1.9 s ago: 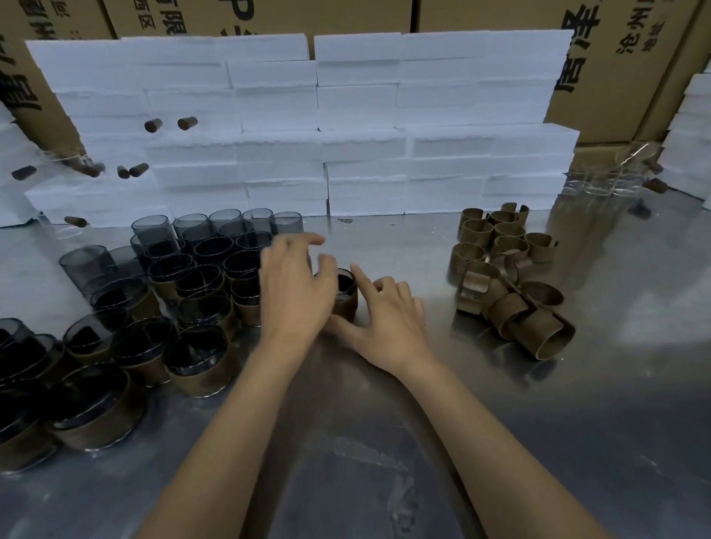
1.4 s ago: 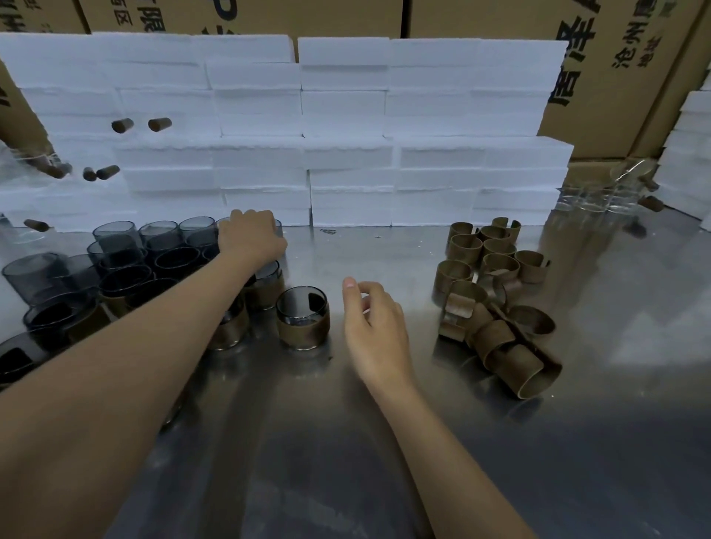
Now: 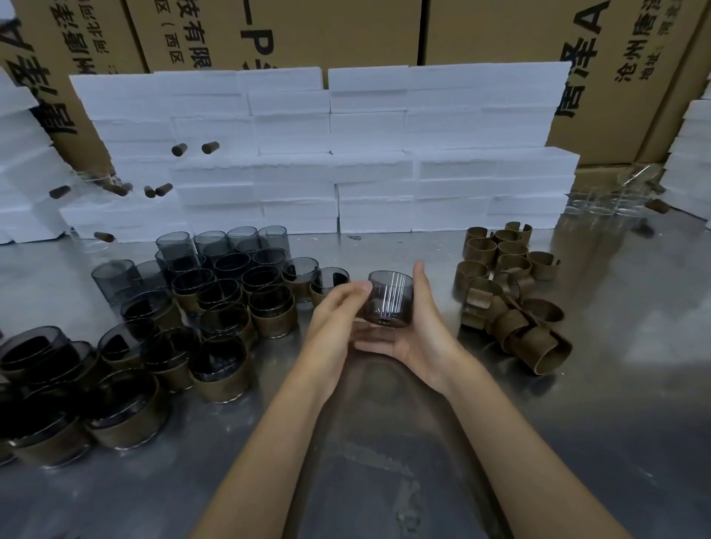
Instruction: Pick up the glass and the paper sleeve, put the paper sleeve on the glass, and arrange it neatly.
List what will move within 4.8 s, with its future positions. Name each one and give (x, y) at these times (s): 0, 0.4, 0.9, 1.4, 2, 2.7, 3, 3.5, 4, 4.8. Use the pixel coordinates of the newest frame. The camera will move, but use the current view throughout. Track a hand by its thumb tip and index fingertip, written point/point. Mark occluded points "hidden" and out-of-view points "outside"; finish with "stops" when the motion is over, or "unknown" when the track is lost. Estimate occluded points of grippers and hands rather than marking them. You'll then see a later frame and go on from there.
smoked glass cup: (389, 298) (384, 300) (376, 294) (375, 293) (381, 296) (378, 291) (381, 290) (374, 288) (374, 297) (384, 289)
left hand: (366, 285)/(375, 289) (354, 290)/(358, 284) (383, 278)/(373, 285) (352, 284)/(371, 290) (359, 283)/(360, 280) (388, 270)/(395, 288) (386, 271)/(365, 283) (348, 273)/(355, 282) (357, 259)/(392, 281) (392, 291)/(378, 272)
right hand: (416, 260)/(358, 288) (373, 275)/(369, 292) (403, 279)/(384, 296) (378, 269)/(377, 293) (404, 272)/(370, 293) (381, 262)/(363, 282) (387, 260)/(360, 282) (404, 274)/(384, 293) (375, 268)/(362, 277) (404, 272)/(375, 280)

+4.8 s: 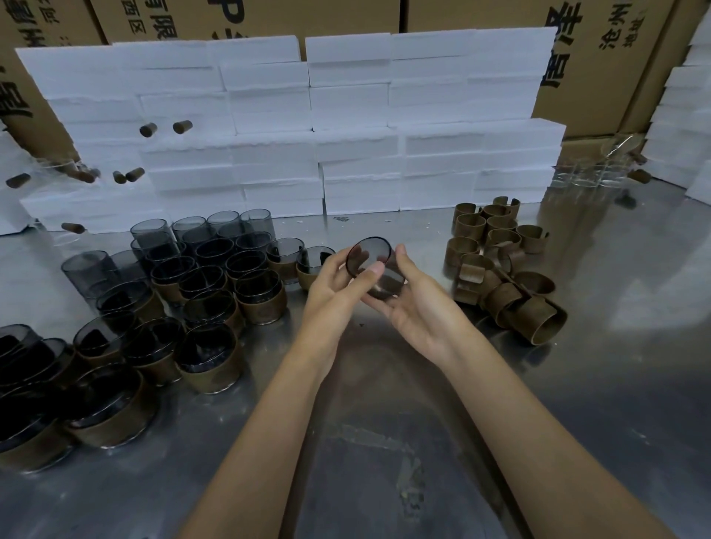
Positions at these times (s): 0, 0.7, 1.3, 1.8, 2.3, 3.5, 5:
smoked glass cup: (375, 268) (373, 270) (366, 270) (369, 283) (362, 279) (378, 294) (382, 323)
brown paper sleeve: (469, 282) (469, 282) (469, 282) (458, 273) (447, 265) (392, 295) (382, 316)
left hand: (384, 269)/(368, 251) (360, 255)/(352, 243) (343, 250)/(371, 262) (370, 265)/(377, 268) (362, 263)/(362, 262) (394, 292)/(385, 272) (367, 262)/(361, 301)
right hand: (395, 250)/(366, 260) (386, 247)/(368, 253) (351, 262)/(371, 248) (411, 247)/(404, 256) (430, 278)/(453, 257) (390, 234)/(367, 278) (373, 265)/(387, 283)

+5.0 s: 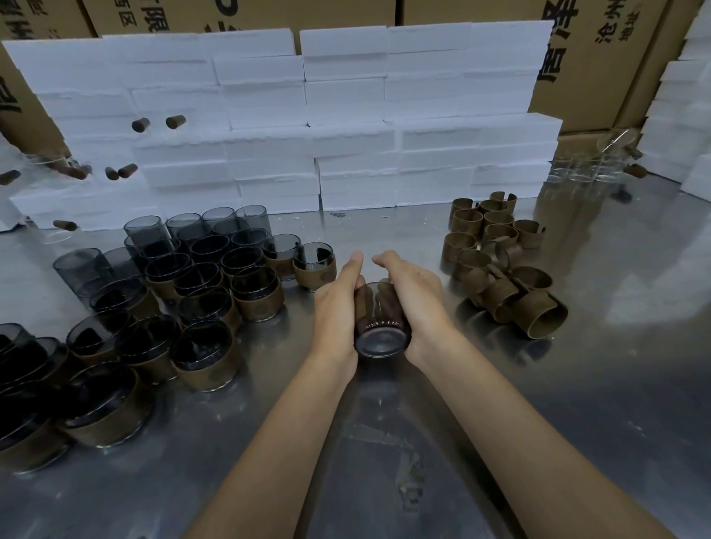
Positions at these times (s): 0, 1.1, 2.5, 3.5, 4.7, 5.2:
smoked glass cup: (380, 319) (359, 248) (341, 278) stops
brown paper sleeve: (380, 311) (359, 249) (334, 294) stops
smoked glass cup: (252, 219) (252, 219) (252, 219) (295, 186) (397, 287) (411, 286)
left hand: (364, 258)/(359, 297) (332, 252)/(368, 253) (293, 248)/(295, 236) (285, 180)/(288, 182) (411, 272)/(386, 280) (403, 261)/(409, 278)
right hand: (370, 261)/(385, 279) (344, 257)/(352, 244) (366, 275)/(373, 250) (392, 258)/(388, 259) (422, 262)/(410, 279) (434, 247)/(391, 271)

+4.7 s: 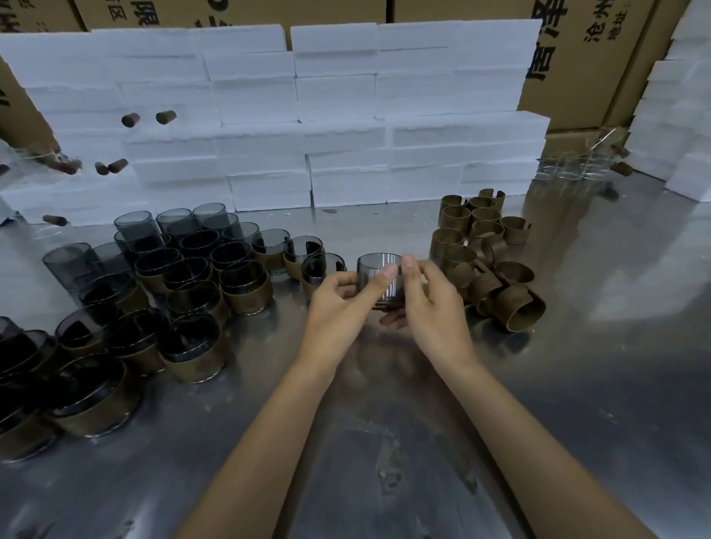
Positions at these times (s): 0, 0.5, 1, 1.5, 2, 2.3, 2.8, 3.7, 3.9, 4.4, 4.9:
left hand: (393, 266)/(372, 274) (386, 255)/(394, 272) (364, 244)/(393, 265) (364, 252)/(360, 255) (367, 245)/(389, 263) (357, 261)/(380, 256) (383, 277)/(365, 257) (381, 264)/(358, 236) (347, 255)/(365, 251) (384, 267)/(395, 271) (377, 271)/(373, 264)
right hand: (406, 257)/(395, 273) (417, 242)/(376, 265) (387, 250)/(365, 266) (414, 250)/(376, 265) (391, 247)/(355, 271) (406, 248)/(383, 233) (396, 261)/(365, 274) (406, 253)/(388, 269) (380, 262)/(390, 262) (399, 261)/(403, 276) (541, 265)/(527, 240)

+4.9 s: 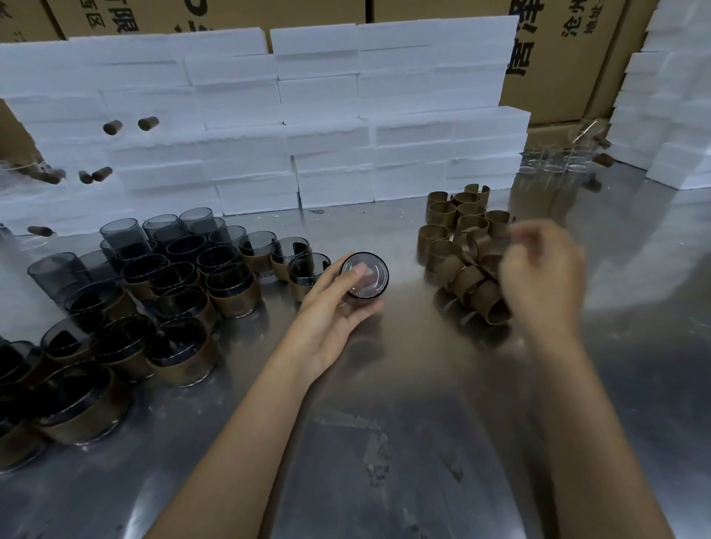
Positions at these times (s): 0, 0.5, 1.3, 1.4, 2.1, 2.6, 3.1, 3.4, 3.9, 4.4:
smoked glass cup: (363, 276) (371, 296) (355, 277) (356, 274) (357, 281) (368, 323) (365, 333) (363, 331) (374, 266) (337, 265)
brown paper sleeve: (491, 302) (483, 284) (367, 282) (365, 281) (346, 287) (371, 343) (369, 328) (368, 320) (380, 265) (345, 267)
left hand: (362, 268)/(359, 262) (376, 283)/(374, 259) (368, 261)/(366, 255) (364, 264)/(366, 254) (338, 246)/(366, 265) (357, 274)/(361, 288) (365, 267)/(354, 301) (358, 261)/(346, 304) (376, 270)/(366, 264) (321, 263)/(359, 259)
right hand: (522, 256)/(507, 232) (497, 277)/(481, 264) (364, 230)/(337, 267) (374, 225)/(343, 261) (382, 242)/(360, 272) (383, 262)/(374, 287) (352, 278)/(361, 280) (355, 277)/(363, 290) (412, 239)/(391, 235) (331, 274)/(355, 251)

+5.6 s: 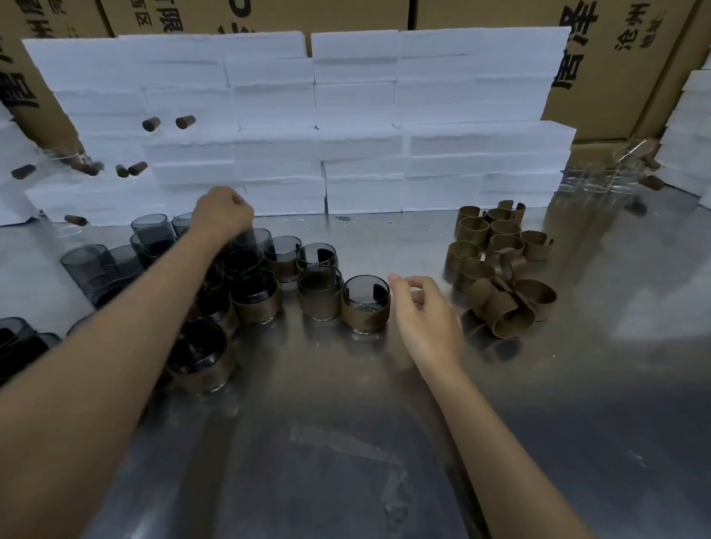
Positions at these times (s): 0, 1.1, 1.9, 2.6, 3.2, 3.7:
smoked glass cup: (253, 243) (359, 219) (418, 275) (416, 292) (407, 290) (414, 296)
left hand: (242, 213)/(249, 215) (338, 225)/(364, 224) (403, 263)/(394, 259) (386, 277)/(404, 280) (404, 271)/(424, 287) (393, 275)/(409, 290)
right hand: (397, 274)/(397, 283) (434, 252)/(416, 270) (442, 258)/(396, 271) (410, 261)/(398, 276) (417, 266)/(423, 268) (443, 264)/(407, 279)

